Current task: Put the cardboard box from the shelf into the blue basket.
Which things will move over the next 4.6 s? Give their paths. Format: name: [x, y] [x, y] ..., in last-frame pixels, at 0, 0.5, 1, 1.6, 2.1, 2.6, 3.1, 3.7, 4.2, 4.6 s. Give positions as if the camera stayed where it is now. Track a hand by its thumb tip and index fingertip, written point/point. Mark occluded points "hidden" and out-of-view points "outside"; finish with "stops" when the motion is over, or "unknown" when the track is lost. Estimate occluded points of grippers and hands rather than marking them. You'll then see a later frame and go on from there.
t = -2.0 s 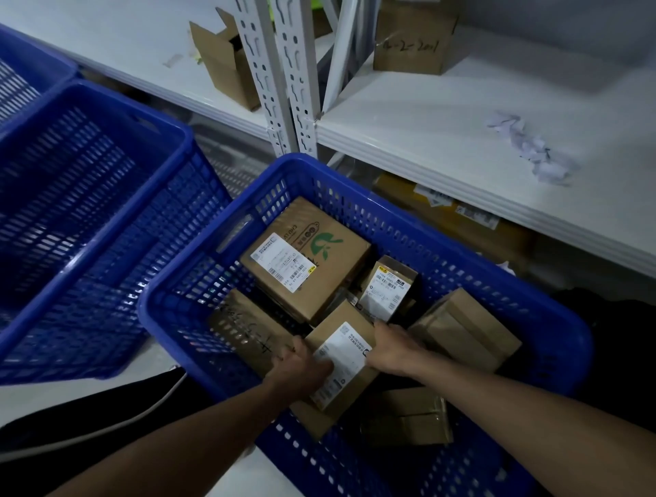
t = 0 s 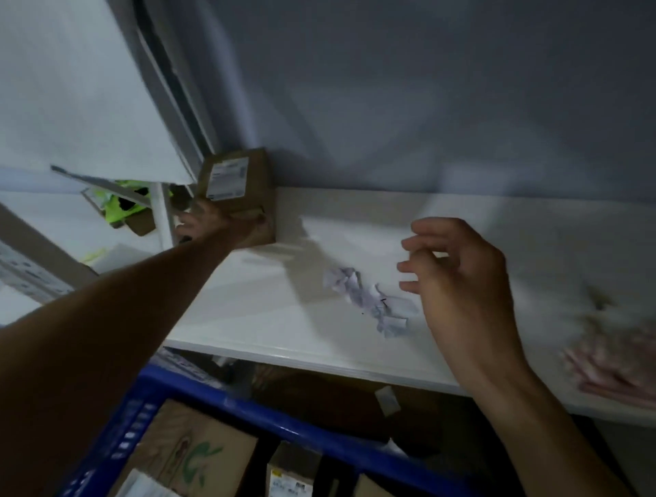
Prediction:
brown cardboard box with white shipping label: hidden hidden [241, 216] [162, 442] [170, 491] [200, 448] [187, 496] outside outside [132, 487]
right hand: [421, 251]/[407, 227] [412, 253]/[401, 231] [375, 279]/[367, 263] [154, 468]/[237, 357] outside/[235, 424] outside/[259, 425] outside outside outside outside

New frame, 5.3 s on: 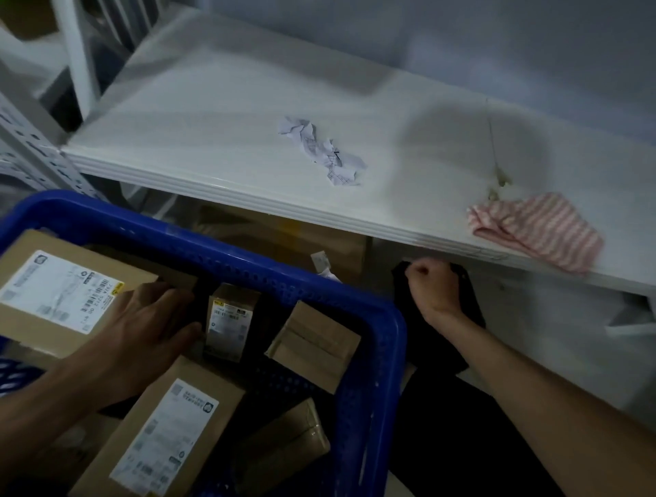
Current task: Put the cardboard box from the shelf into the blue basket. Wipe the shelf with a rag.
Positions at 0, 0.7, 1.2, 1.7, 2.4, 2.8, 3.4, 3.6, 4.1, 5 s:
trash bin with black liner: [439, 313] [435, 311] [437, 316] hidden hidden hidden hidden hidden [305, 260] [296, 255]
pink and white striped rag: [538, 230] [538, 230] [538, 230] [538, 230] [538, 230] [538, 230] [538, 230] [538, 230] [538, 230] [498, 226]
blue plastic basket: [195, 369] [195, 369] [195, 369] [195, 369] [230, 367] [244, 366] stops
left hand: [203, 317]/[206, 309] [198, 322]/[204, 315] [192, 332]/[208, 303] unknown
right hand: [411, 275]/[400, 278] [418, 324]/[421, 324] [439, 324]/[436, 333] unknown

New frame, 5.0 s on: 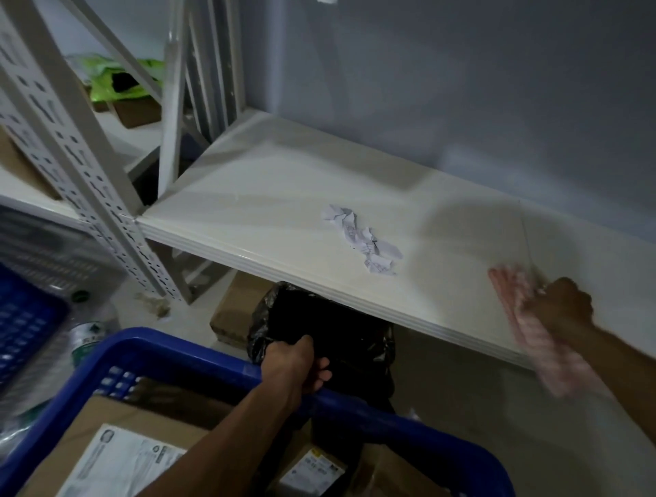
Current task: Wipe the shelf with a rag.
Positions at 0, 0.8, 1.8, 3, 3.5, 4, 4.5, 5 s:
pink and white striped rag: [538, 330] [413, 203] [317, 239] [394, 238] [320, 270] [378, 246] [485, 283] [331, 313]
crumpled white paper scraps: [363, 240] [363, 240] [348, 277] [347, 279] [311, 327] [321, 338] stops
left hand: [307, 339]/[315, 355] [307, 339]/[313, 357] [309, 341]/[306, 342] [310, 335]/[313, 344] [316, 334]/[320, 344] [311, 335]/[319, 350] stops
right hand: [522, 295]/[547, 303] [410, 221]/[410, 202] [352, 249]/[323, 233] [411, 264]/[397, 229] [362, 284]/[328, 261] [409, 243]/[389, 216] [490, 288]/[494, 275] [369, 333]/[347, 295]

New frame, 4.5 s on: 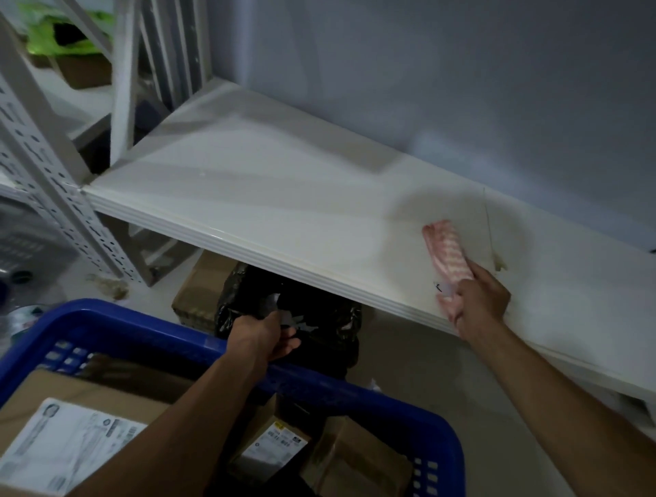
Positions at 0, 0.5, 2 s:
trash bin with black liner: [292, 316] [286, 324] [239, 305]
pink and white striped rag: [448, 264] [296, 291] [535, 310]
left hand: [277, 312]/[286, 331] [280, 314]/[287, 330] [220, 300]/[212, 308]
right hand: [452, 269]/[457, 257] [335, 312]/[313, 274] [467, 359]/[464, 335]

